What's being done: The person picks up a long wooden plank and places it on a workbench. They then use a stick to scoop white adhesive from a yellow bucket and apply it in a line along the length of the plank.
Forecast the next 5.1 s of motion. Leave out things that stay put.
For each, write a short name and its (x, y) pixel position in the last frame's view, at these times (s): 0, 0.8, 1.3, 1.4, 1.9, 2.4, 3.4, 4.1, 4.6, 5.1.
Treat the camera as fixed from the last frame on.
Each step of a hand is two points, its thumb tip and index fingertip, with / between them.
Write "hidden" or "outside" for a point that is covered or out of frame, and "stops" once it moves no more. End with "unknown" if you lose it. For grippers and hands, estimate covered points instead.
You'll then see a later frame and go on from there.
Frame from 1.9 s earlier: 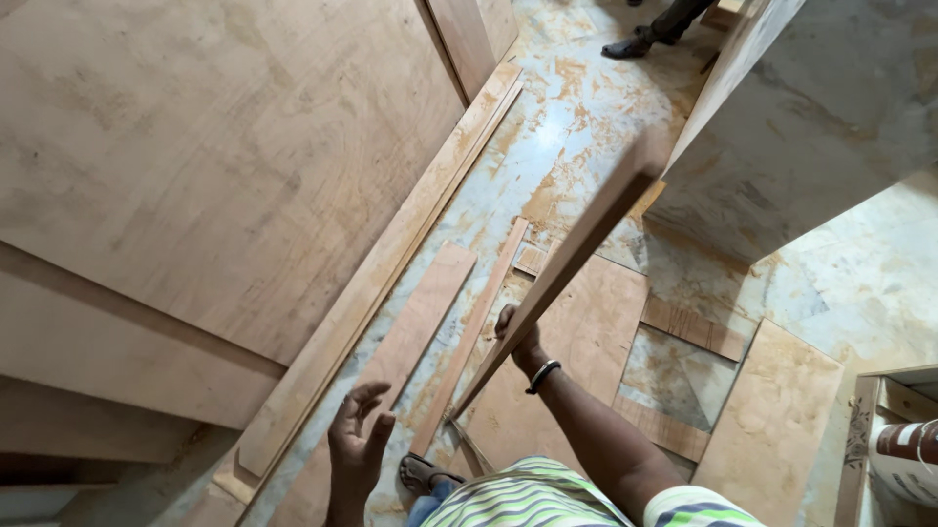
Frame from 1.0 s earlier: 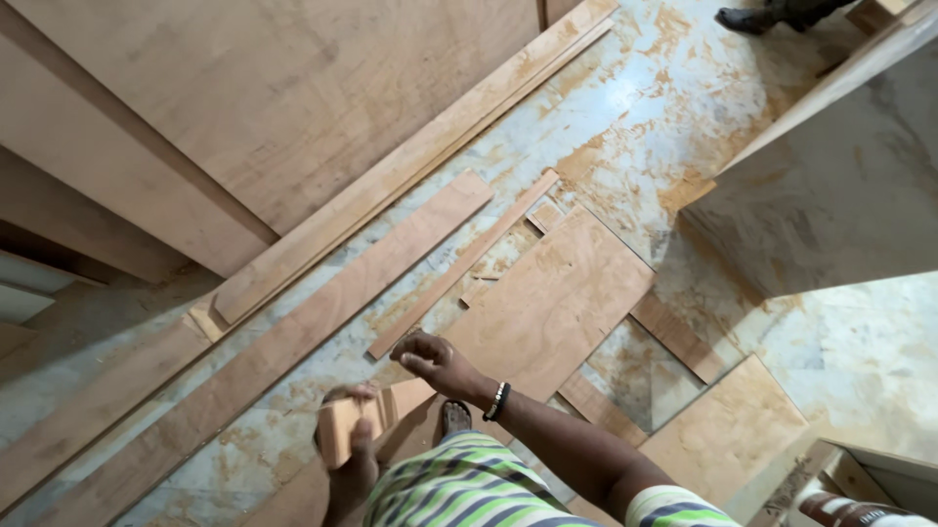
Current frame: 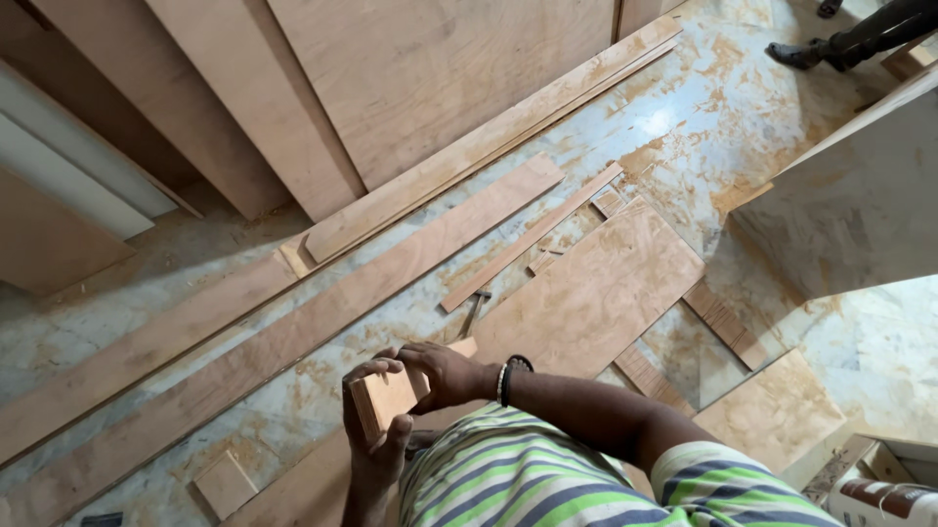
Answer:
long narrow wooden plank: (416, 382) outside outside outside outside outside outside hidden hidden hidden
left hand: (408, 413)/(385, 367) outside outside outside outside outside outside outside unknown
right hand: (416, 411)/(390, 364) (253, 526)/outside (172, 526)/(118, 521) (159, 515)/(115, 499) outside outside unknown

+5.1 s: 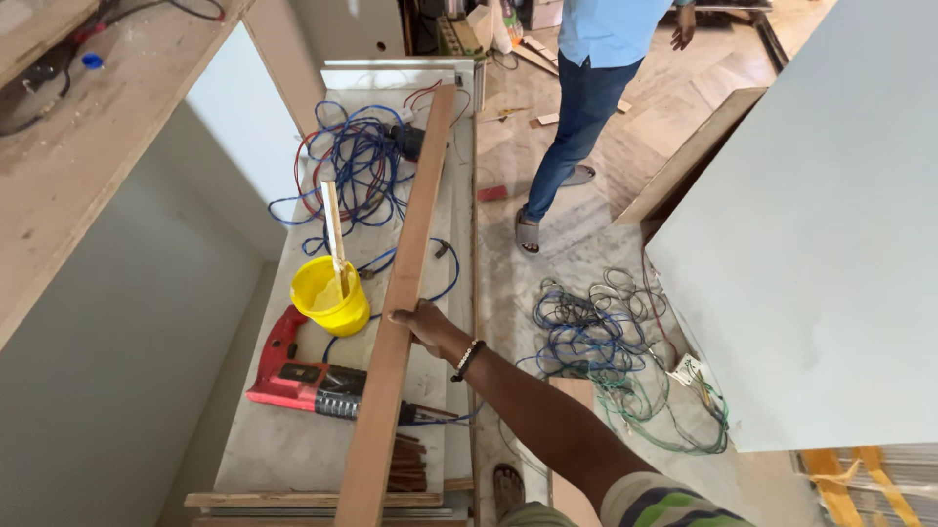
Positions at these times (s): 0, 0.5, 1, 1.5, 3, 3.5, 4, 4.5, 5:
long narrow wooden plank: (403, 285) (410, 310) (407, 301) (418, 240) (402, 318) stops
yellow adhesive bucket: (331, 296) (331, 296) (331, 296) (331, 296) (339, 308) (287, 338) outside outside outside
wooden glue stick: (334, 239) (334, 239) (334, 239) (334, 235) (356, 293) (312, 335) outside outside outside
right hand: (391, 314)/(392, 310) (415, 327)/(422, 318) (399, 272)/(394, 260) (319, 228)/(322, 225) (370, 303)/(355, 299) (326, 349)/(317, 344) outside outside outside

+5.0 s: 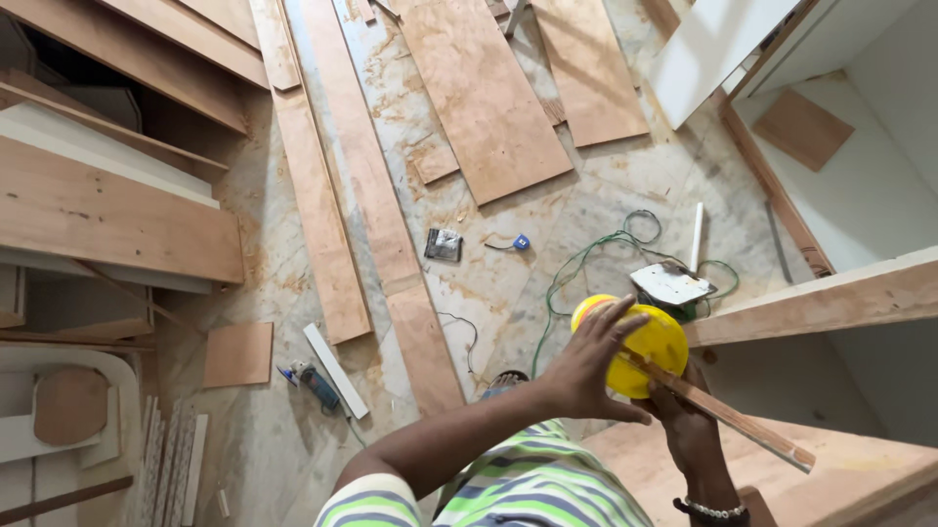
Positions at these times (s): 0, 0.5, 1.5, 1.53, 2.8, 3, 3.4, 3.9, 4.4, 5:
yellow adhesive bucket: (633, 346) (614, 378) (590, 332) (590, 331) (631, 336) (635, 337) (632, 338) (657, 394) (666, 396) (659, 402)
wooden glue stick: (706, 405) (693, 453) (667, 387) (666, 388) (662, 414) (660, 418) (675, 436) outside outside outside
left hand: (640, 408)/(635, 313) (572, 340)/(620, 356) (560, 293)/(598, 298) (560, 291)/(598, 297) (605, 294)/(645, 304) (604, 297)/(647, 308) (599, 303)/(642, 312) (636, 349)/(677, 366) (644, 364)/(689, 376) (636, 369)/(683, 383)
right hand: (654, 380)/(663, 349) (646, 433)/(660, 388) (651, 407)/(663, 395) (650, 404)/(662, 394) (651, 484)/(656, 455) (655, 501)/(660, 471) outside/(679, 506) outside outside outside

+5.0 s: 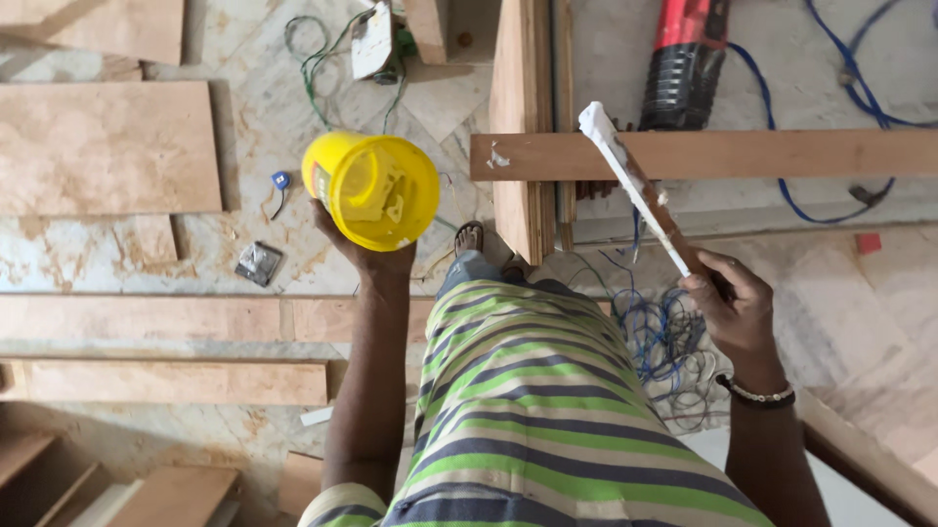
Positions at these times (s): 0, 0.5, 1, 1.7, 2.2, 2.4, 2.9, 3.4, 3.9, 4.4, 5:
yellow adhesive bucket: (372, 187) (394, 136) (411, 116) (548, 139) (629, 174) (661, 140) (714, 127) (805, 159) (860, 110) (831, 150) outside
wooden glue stick: (645, 199) (620, 230) (634, 240) (728, 231) (806, 217) (817, 220) (846, 220) (913, 217) (924, 226) outside outside
left hand: (312, 206)/(352, 158) (324, 135)/(376, 96) (340, 108)/(397, 75) (486, 154)/(523, 103) (575, 192)/(601, 135) (604, 151)/(630, 99) (649, 125)/(694, 86) (756, 176)/(785, 116) (816, 96)/(849, 63) (786, 123)/(829, 106) (936, 217)/outside
right hand: (681, 281)/(687, 255) (654, 304)/(666, 280) (661, 319)/(672, 297) (778, 297)/(784, 272) (868, 278)/(871, 253) (881, 288)/(886, 263) (903, 288)/(916, 267) outside outside outside outside

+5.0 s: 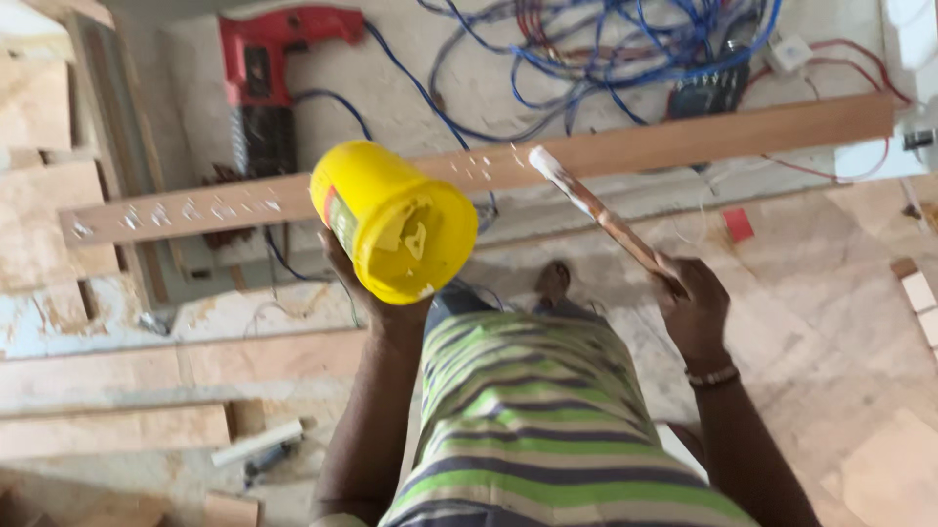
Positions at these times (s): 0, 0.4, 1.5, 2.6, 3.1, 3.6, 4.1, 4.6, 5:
yellow adhesive bucket: (394, 221) (448, 248) (507, 203) (540, 219) (556, 220) (566, 219) (562, 213) (556, 159) (556, 155)
wooden glue stick: (604, 217) (644, 205) (691, 212) (734, 209) (737, 207) (774, 214) (798, 197) (696, 223) (621, 231)
left hand: (319, 241)/(364, 186) (383, 276)/(413, 216) (444, 212)/(480, 173) (478, 221)/(514, 183) (496, 217)/(532, 181) (506, 218)/(542, 182) (499, 213)/(538, 174) (506, 162)/(529, 129) (512, 160)/(527, 139)
right hand: (652, 280)/(660, 262) (699, 252)/(709, 234) (748, 272)/(749, 255) (799, 265)/(778, 275) (806, 276)/(798, 268) (821, 278)/(834, 261) (824, 285)/(830, 266) (764, 277)/(761, 244) (685, 282)/(674, 251)

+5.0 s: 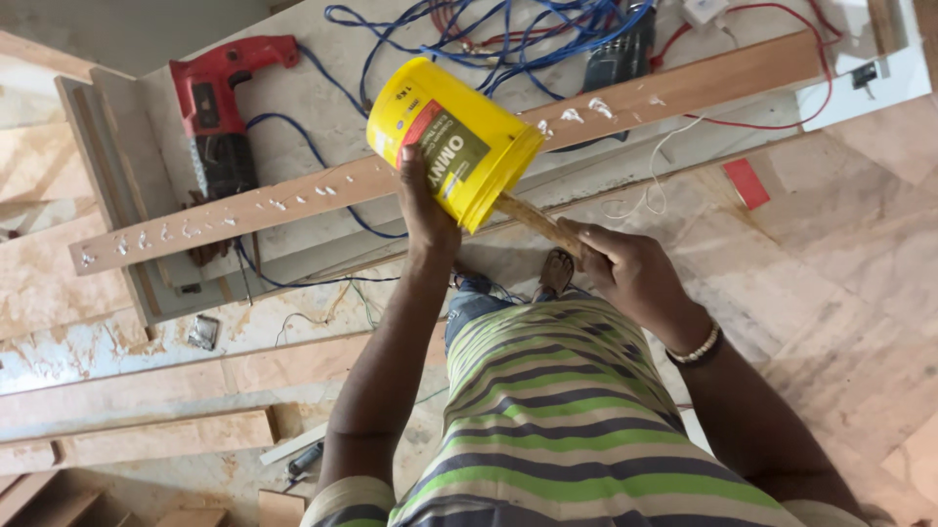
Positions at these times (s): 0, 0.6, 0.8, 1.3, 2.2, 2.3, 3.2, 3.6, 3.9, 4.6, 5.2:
yellow adhesive bucket: (453, 143) (440, 162) (440, 154) (437, 127) (389, 103) (417, 106) (539, 159) (558, 162) (564, 160) (554, 168) (589, 177)
wooden glue stick: (513, 208) (520, 229) (536, 212) (517, 205) (560, 191) (601, 194) (733, 163) (806, 153) (823, 154) (815, 157) (774, 169)
left hand: (403, 155)/(428, 132) (372, 171)/(411, 127) (371, 166)/(409, 123) (365, 125)/(415, 93) (318, 112)/(365, 74) (345, 117)/(392, 70) (478, 168)/(510, 128) (499, 165)/(532, 127) (506, 160)/(538, 125) (495, 170)/(531, 134) (525, 173)/(563, 144)
right hand: (583, 250)/(567, 221) (589, 265)/(567, 246) (613, 262)/(593, 240) (567, 274)/(568, 250) (632, 264)/(607, 254) (682, 263)/(656, 250) (804, 246)/(804, 226) (852, 248)/(856, 227) (860, 251)/(870, 231) (796, 256)/(801, 235) (794, 253)/(806, 227)

